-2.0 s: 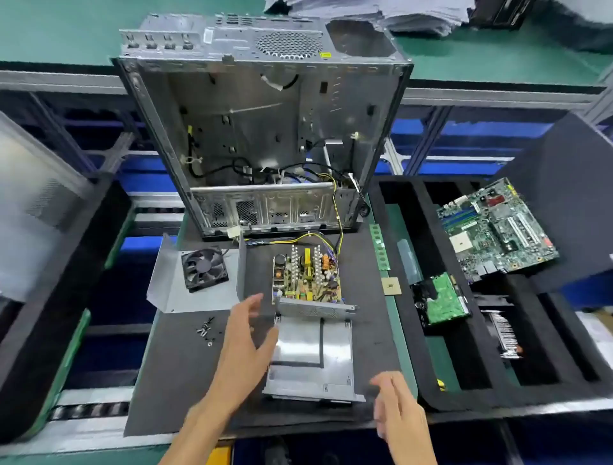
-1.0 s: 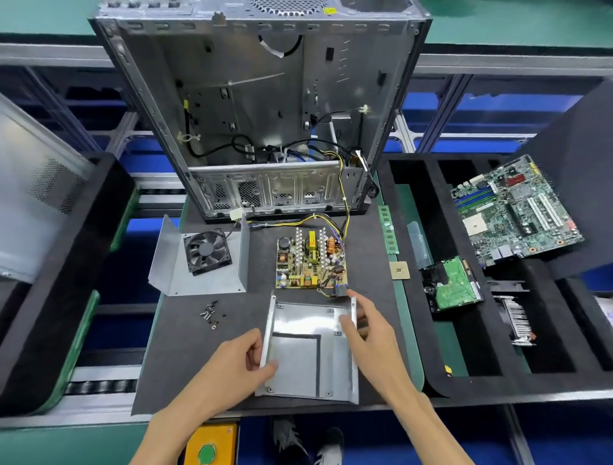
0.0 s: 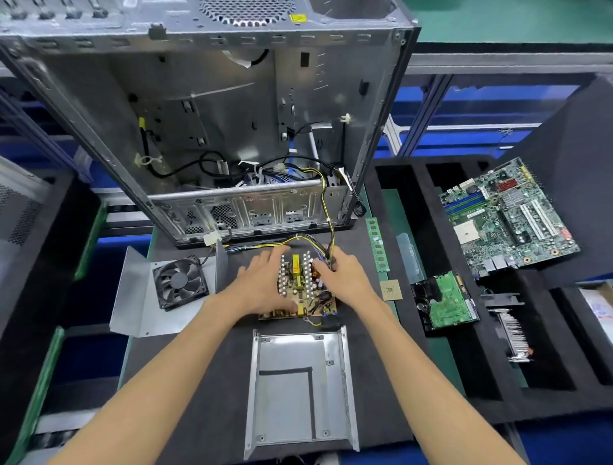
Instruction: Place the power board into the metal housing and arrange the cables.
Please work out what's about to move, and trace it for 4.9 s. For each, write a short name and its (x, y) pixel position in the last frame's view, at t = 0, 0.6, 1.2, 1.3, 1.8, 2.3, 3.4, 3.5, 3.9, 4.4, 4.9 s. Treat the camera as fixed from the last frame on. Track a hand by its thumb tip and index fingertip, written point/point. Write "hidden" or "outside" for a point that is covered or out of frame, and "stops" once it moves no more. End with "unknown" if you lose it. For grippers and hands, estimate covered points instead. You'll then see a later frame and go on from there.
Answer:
power circuit board with cables: (299, 285) (301, 285) (293, 297) (294, 303) (300, 337) (289, 304) (290, 332) (287, 338) (286, 396) (294, 364) (287, 334)
left hand: (300, 311)/(288, 247) (302, 303)/(283, 259) (292, 329)/(265, 264) (293, 337)/(264, 271) (307, 360)/(285, 295) (236, 203)/(255, 199) (269, 199)/(263, 218) (270, 218)/(258, 245) (304, 254)/(308, 269) (298, 279)/(263, 301) (248, 273)/(246, 307)
right hand: (315, 257)/(321, 263) (321, 240)/(319, 238) (322, 229)/(310, 238) (317, 232)/(307, 242) (334, 263)/(318, 288) (327, 230)/(319, 255) (324, 252)/(309, 265) (323, 255)/(305, 245) (304, 274)/(284, 276) (308, 267)/(287, 284) (327, 269)/(305, 281)

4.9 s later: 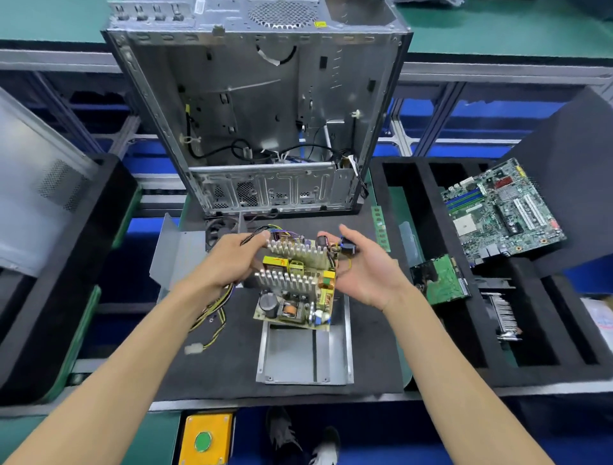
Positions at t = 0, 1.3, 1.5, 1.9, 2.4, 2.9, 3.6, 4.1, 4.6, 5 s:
silver metal power supply housing: (306, 353) (306, 353) (306, 353) (306, 353) (329, 362) (325, 359) (308, 353) (308, 353) (328, 354) (330, 355)
power circuit board with cables: (297, 283) (305, 339) (314, 341) (312, 341) (312, 337) (310, 339) (299, 330) (299, 329) (308, 336) (308, 344)
left hand: (267, 231)/(264, 257) (311, 325)/(300, 282) (310, 370)/(312, 310) (292, 363)/(304, 313) (297, 337)/(312, 304) (299, 341)/(315, 308) (257, 279)/(268, 272) (291, 285)/(288, 270) (298, 332)/(311, 301) (301, 346)/(314, 308)
right hand: (334, 230)/(314, 240) (310, 280)/(311, 278) (312, 281)/(311, 279) (336, 252)/(323, 253) (350, 284)/(335, 282) (323, 288)/(325, 292) (328, 284)/(329, 290) (340, 282)/(333, 276) (341, 294)/(340, 275) (340, 295)/(337, 285)

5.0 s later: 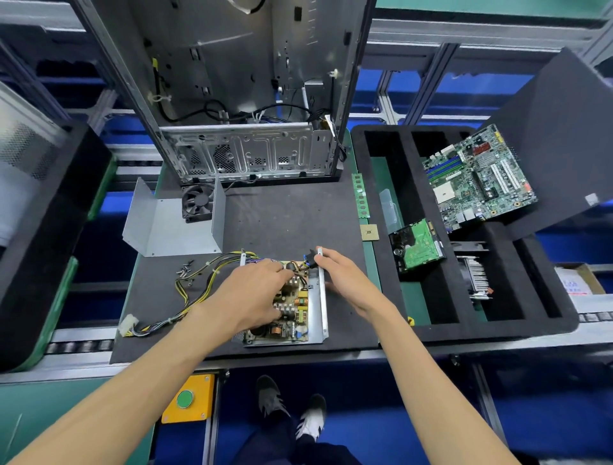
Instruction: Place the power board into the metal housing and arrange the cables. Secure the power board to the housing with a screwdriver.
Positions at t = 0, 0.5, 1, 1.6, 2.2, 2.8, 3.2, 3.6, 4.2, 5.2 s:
silver metal power supply housing: (306, 312) (306, 311) (307, 312) (307, 312) (291, 303) (293, 269) (296, 268) (311, 270) (317, 268) (300, 270)
power circuit board with cables: (285, 303) (286, 303) (287, 304) (287, 305) (277, 298) (283, 269) (283, 269) (293, 269) (297, 269) (280, 264)
left hand: (279, 304)/(291, 269) (281, 305)/(295, 266) (282, 309)/(289, 270) (281, 314)/(287, 262) (243, 286)/(235, 300) (253, 256)/(243, 270) (259, 244)/(237, 254) (294, 276)/(294, 241) (296, 275)/(296, 237) (383, 295)/(390, 300)
right hand: (317, 256)/(315, 248) (319, 252)/(314, 250) (320, 255)/(312, 251) (320, 254)/(314, 252) (314, 273)/(308, 261) (322, 246)/(317, 245) (322, 246)/(318, 239) (322, 246)/(320, 236) (320, 233)/(320, 234) (407, 312)/(407, 313)

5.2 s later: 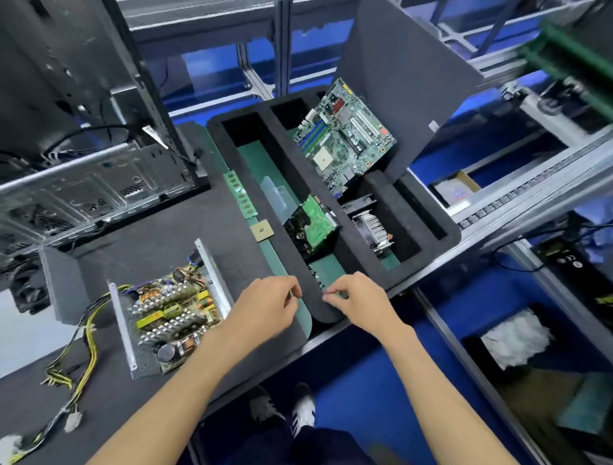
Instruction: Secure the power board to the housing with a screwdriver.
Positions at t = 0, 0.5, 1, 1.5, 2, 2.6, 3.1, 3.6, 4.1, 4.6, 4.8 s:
yellow and black screwdriver: (330, 292) (219, 259) (121, 292) (45, 334) (50, 323) (109, 303) (169, 290) (184, 288) (198, 239) (219, 236) (206, 270)
small metal screw: hidden hidden hidden hidden (36, 377) (41, 292) (122, 267) (127, 260) (120, 239) (169, 278) (170, 323)
left hand: (291, 294)/(299, 295) (209, 251)/(203, 240) (46, 323)/(59, 311) (32, 385)/(39, 381) (22, 376)/(30, 381) (38, 299)/(45, 282) (111, 271)/(126, 261) (121, 262)/(129, 256) (113, 242)/(123, 239) (173, 281)/(166, 260) (201, 347)/(180, 284)
right hand: (324, 295)/(325, 294) (215, 231)/(201, 252) (118, 272)/(98, 288) (43, 318)/(28, 342) (49, 308)/(36, 333) (110, 286)/(92, 311) (181, 287)/(170, 311) (183, 300)/(181, 286) (210, 238)/(218, 223) (229, 220)/(225, 216) (211, 257)/(204, 255)

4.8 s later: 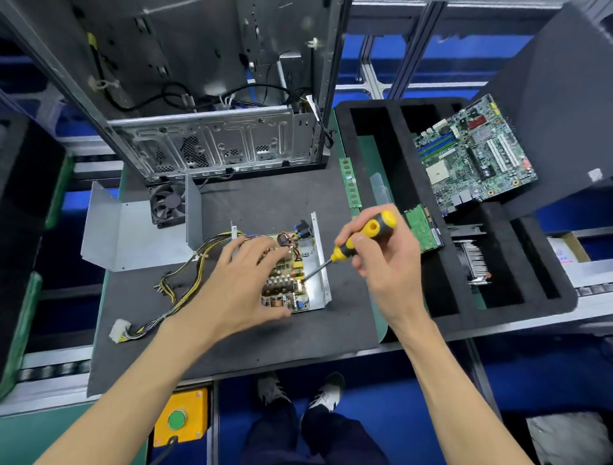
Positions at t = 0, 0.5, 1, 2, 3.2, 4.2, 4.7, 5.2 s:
yellow and black screwdriver: (352, 245) (332, 275) (331, 279) (315, 283) (319, 288) (313, 282) (318, 252) (228, 250)
small metal screw: (302, 281) (300, 310) (301, 310) hidden hidden hidden hidden hidden
left hand: (292, 311)/(288, 248) (280, 306)/(283, 251) (282, 303)/(284, 248) (314, 271)/(301, 255) (317, 297)/(319, 277) (329, 282)/(307, 284) (264, 265)/(273, 264) (141, 298)/(151, 287)
right hand: (354, 234)/(355, 231) (319, 280)/(317, 281) (317, 284)/(315, 285) (292, 288)/(315, 284) (301, 301)/(290, 293) (305, 295)/(308, 309) (297, 255)/(299, 270) (230, 217)/(218, 244)

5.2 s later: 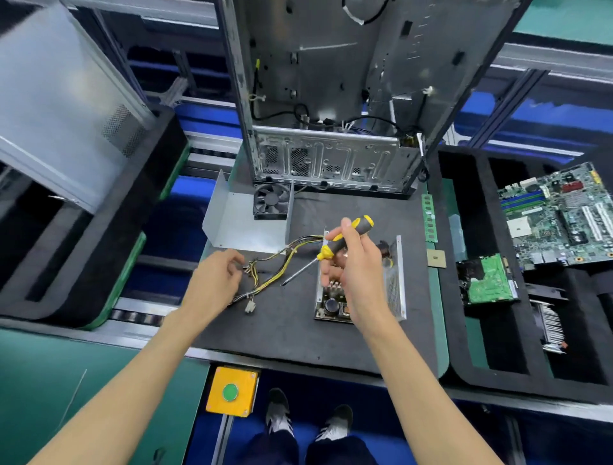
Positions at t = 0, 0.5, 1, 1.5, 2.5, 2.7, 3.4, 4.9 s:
yellow and black screwdriver: (333, 247) (323, 241) (336, 242) (394, 248) (449, 277) (443, 278) (389, 288) (333, 296)
small metal screw: hidden hidden (253, 263) (332, 256) (384, 271) (376, 274) (341, 317) hidden
left hand: (233, 273)/(243, 266) (263, 269)/(266, 264) (257, 262)/(257, 263) (329, 263)/(334, 261) (381, 274)/(382, 272) (370, 276)/(375, 271) (298, 306)/(307, 300) (288, 299)/(309, 295)
right hand: (342, 220)/(326, 240) (332, 216)/(315, 233) (347, 218)/(328, 233) (415, 229)/(392, 239) (477, 265)/(448, 269) (469, 264)/(440, 269) (388, 275)/(378, 287) (315, 293)/(321, 300)

